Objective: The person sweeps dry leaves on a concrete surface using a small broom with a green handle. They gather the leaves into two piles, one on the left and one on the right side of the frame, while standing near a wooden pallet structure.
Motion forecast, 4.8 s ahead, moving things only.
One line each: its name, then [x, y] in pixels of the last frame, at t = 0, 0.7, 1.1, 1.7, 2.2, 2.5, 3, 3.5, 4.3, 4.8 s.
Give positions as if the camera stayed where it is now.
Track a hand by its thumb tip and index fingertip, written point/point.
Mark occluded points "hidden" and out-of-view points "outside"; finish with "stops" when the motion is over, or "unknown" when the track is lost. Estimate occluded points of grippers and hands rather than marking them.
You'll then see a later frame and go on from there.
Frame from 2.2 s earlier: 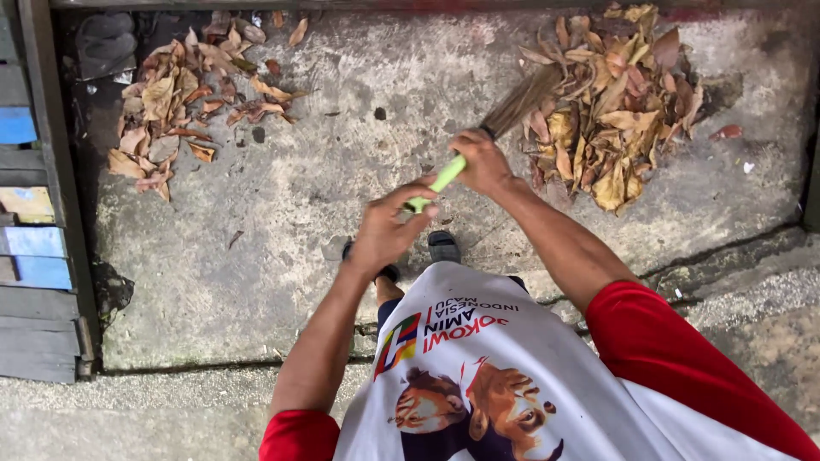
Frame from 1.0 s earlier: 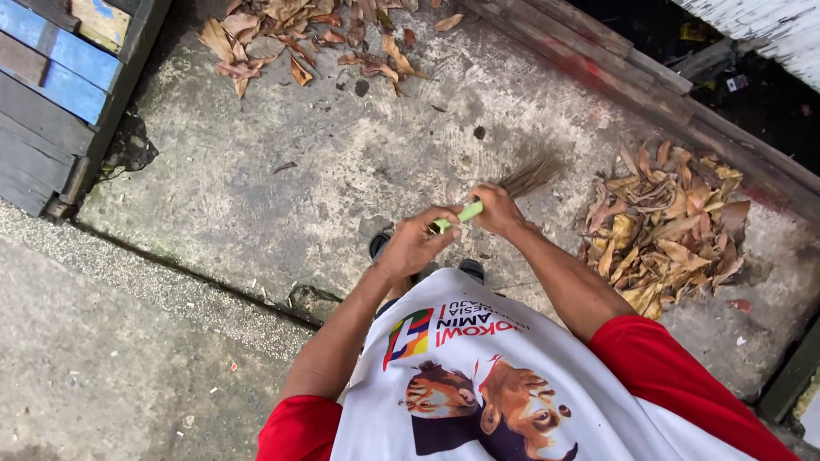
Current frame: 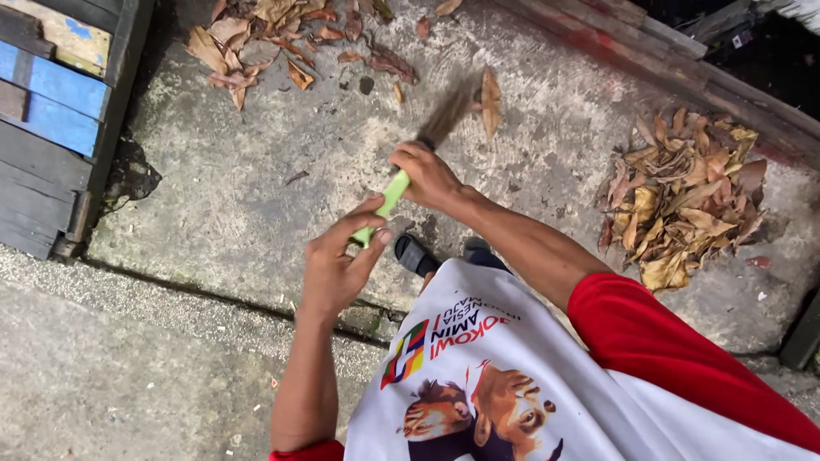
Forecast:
small stick broom with green handle: [420, 149] [387, 152] [412, 154] [437, 168] [512, 197] [520, 166] [569, 205] [518, 190] [377, 150] [306, 106]
left hand: [388, 234]/[384, 223] [342, 242]/[337, 231] [371, 232]/[369, 223] [403, 284]/[397, 269] [468, 263]/[469, 249] [500, 239]/[503, 227] [545, 252]/[548, 236] [515, 241]/[513, 228] [370, 229]/[365, 220] [244, 218]/[238, 208]
right hand: [400, 176]/[394, 168] [375, 181]/[364, 174] [399, 177]/[387, 176] [399, 190]/[394, 186] [485, 213]/[478, 207] [482, 181]/[483, 170] [535, 207]/[532, 199] [486, 204]/[492, 199] [366, 176]/[361, 165] [293, 141]/[287, 131]

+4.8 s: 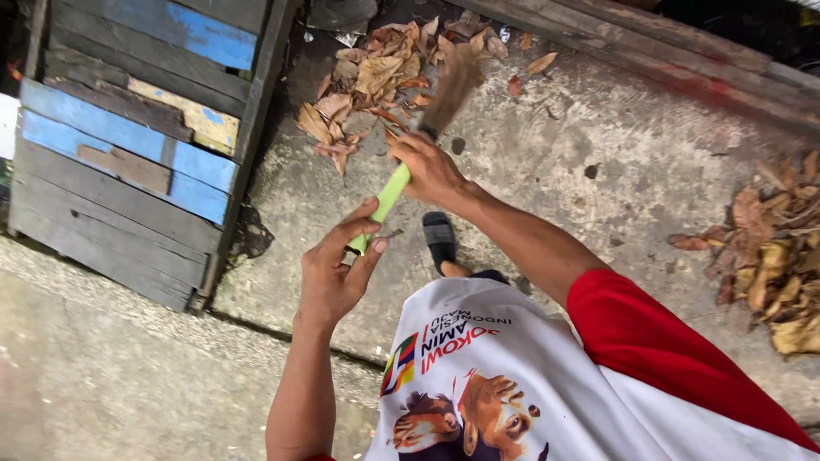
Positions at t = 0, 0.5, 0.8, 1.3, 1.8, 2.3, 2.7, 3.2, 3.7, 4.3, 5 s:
small stick broom with green handle: [422, 138] [455, 128] [439, 145] [474, 157] [463, 169] [468, 165] [511, 200] [501, 188] [528, 182] [566, 181] [566, 156]
left hand: [383, 237]/[379, 228] [435, 191]/[430, 179] [412, 252]/[408, 240] [452, 231]/[446, 217] [455, 238]/[452, 224] [467, 262]/[464, 248] [492, 269]/[498, 250] [481, 257]/[483, 244] [504, 267]/[513, 257] [542, 277]/[548, 266] [543, 245]/[552, 233]
right hand: [397, 171]/[394, 162] [438, 155]/[436, 150] [410, 175]/[405, 164] [458, 184]/[450, 178] [444, 195]/[438, 187] [437, 194]/[435, 182] [482, 224]/[479, 215] [472, 207]/[466, 202] [485, 201]/[482, 192] [510, 201]/[514, 188] [513, 173]/[513, 167]

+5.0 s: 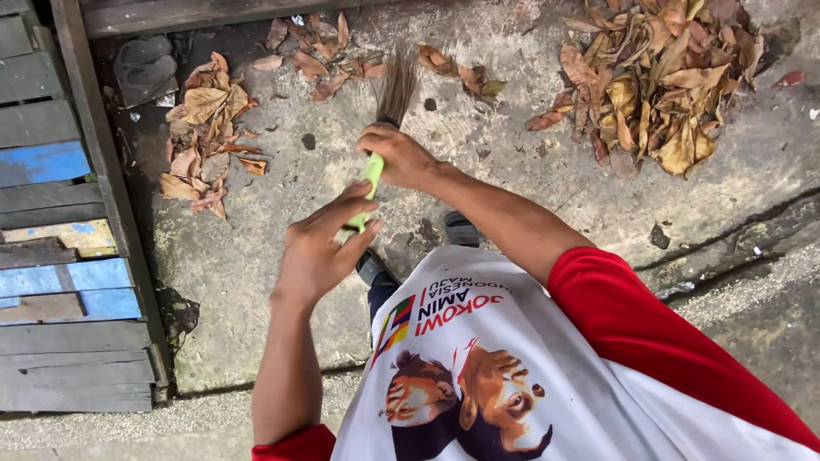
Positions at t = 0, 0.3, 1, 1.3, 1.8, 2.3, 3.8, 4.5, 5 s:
small stick broom with green handle: [386, 128] [452, 128] [545, 116] [544, 97] [557, 137] [526, 113] [649, 97] [588, 79] [526, 77]
large pile of dry leaves: [659, 79] [659, 79] [659, 79] [659, 79] [659, 79] [659, 79] [741, 50] [709, 65] [709, 65]
left hand: [376, 221]/[374, 207] [427, 205]/[423, 192] [517, 183]/[520, 167] [521, 203]/[526, 183] [522, 201]/[529, 184] [506, 202]/[507, 185] [670, 149]/[672, 132] [607, 144]/[608, 127] [505, 170]/[505, 149]
right hand: [374, 161]/[367, 156] [436, 160]/[429, 158] [513, 147]/[508, 142] [502, 136]/[491, 129] [525, 167]/[518, 162] [486, 150]/[481, 143] [591, 135]/[589, 131] [537, 124]/[535, 116] [478, 125]/[470, 120]

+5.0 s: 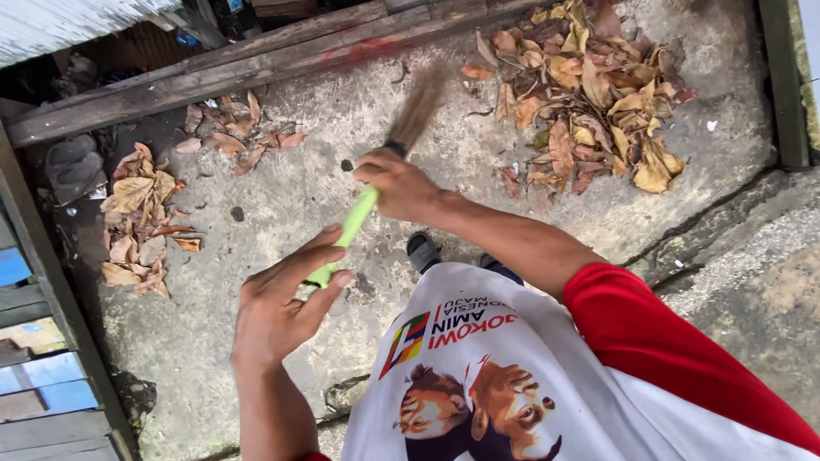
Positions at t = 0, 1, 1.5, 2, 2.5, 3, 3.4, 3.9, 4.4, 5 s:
small stick broom with green handle: [391, 154] [398, 160] [504, 158] [530, 203] [520, 185] [496, 192] [479, 200] [383, 248] [322, 256] [271, 289]
large pile of dry leaves: [584, 102] [584, 102] [593, 106] [611, 122] stops
left hand: [346, 273]/[339, 254] [368, 260]/[365, 246] [481, 243]/[479, 228] [512, 265]/[514, 252] [520, 293]/[524, 276] [484, 278]/[478, 266] [475, 273]/[472, 256] [393, 331]/[388, 319] [319, 359]/[311, 351] [245, 380]/[235, 373]
right hand: [376, 188]/[364, 187] [372, 190]/[369, 184] [470, 184]/[467, 181] [494, 223]/[492, 221] [478, 215]/[472, 209] [473, 213]/[464, 207] [469, 220]/[463, 206] [384, 267]/[376, 251] [338, 267]/[329, 263] [284, 293]/[277, 293]

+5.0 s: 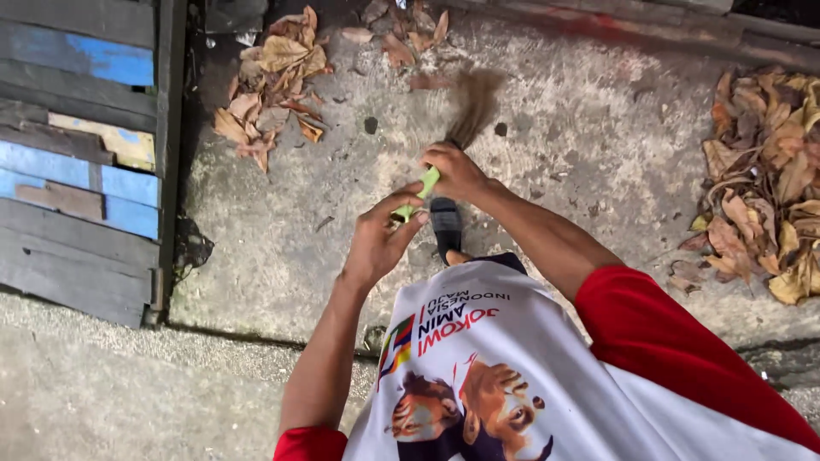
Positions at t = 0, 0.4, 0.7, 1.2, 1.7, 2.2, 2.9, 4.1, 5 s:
small stick broom with green handle: [450, 149] [373, 98] [413, 121] [345, 63] [388, 125] [425, 151] [452, 176] [489, 186] [601, 204]
left hand: [425, 213]/[420, 201] [341, 183]/[335, 174] [379, 188]/[373, 177] [318, 153]/[314, 144] [347, 236]/[346, 216] [397, 230]/[397, 214] [414, 249]/[417, 232] [469, 259]/[469, 246] [584, 266]/[590, 250]
right hand: [425, 170]/[423, 165] [356, 132]/[350, 126] [398, 154]/[394, 151] [326, 107]/[323, 101] [373, 166]/[360, 157] [406, 180]/[398, 174] [419, 203]/[420, 197] [464, 208]/[453, 198] [565, 216]/[554, 207]

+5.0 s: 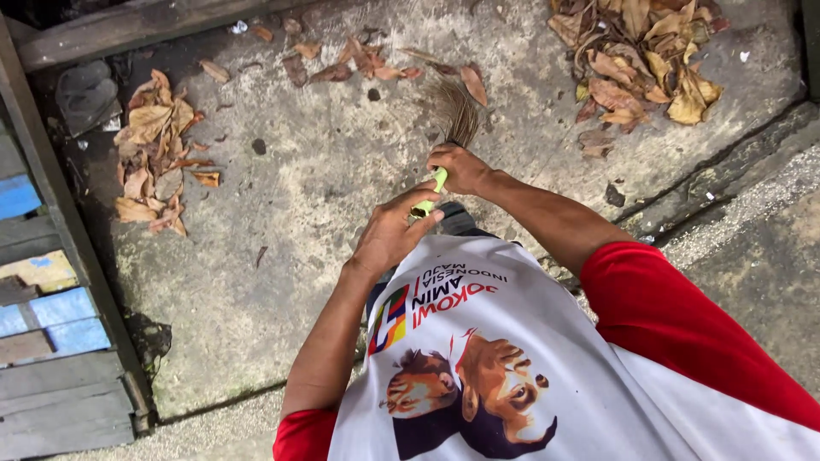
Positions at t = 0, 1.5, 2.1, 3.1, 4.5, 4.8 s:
small stick broom with green handle: [450, 151] [532, 50] [543, 48] [354, 138] [341, 161] [380, 155]
left hand: [437, 216]/[435, 200] [522, 124]/[523, 107] [529, 119]/[527, 101] [351, 257]/[345, 240] [325, 278]/[322, 263] [371, 233]/[365, 221]
right hand: [445, 174]/[429, 170] [493, 96]/[492, 92] [508, 92]/[507, 84] [353, 178]/[343, 170] [340, 194]/[334, 188] [379, 183]/[373, 179]

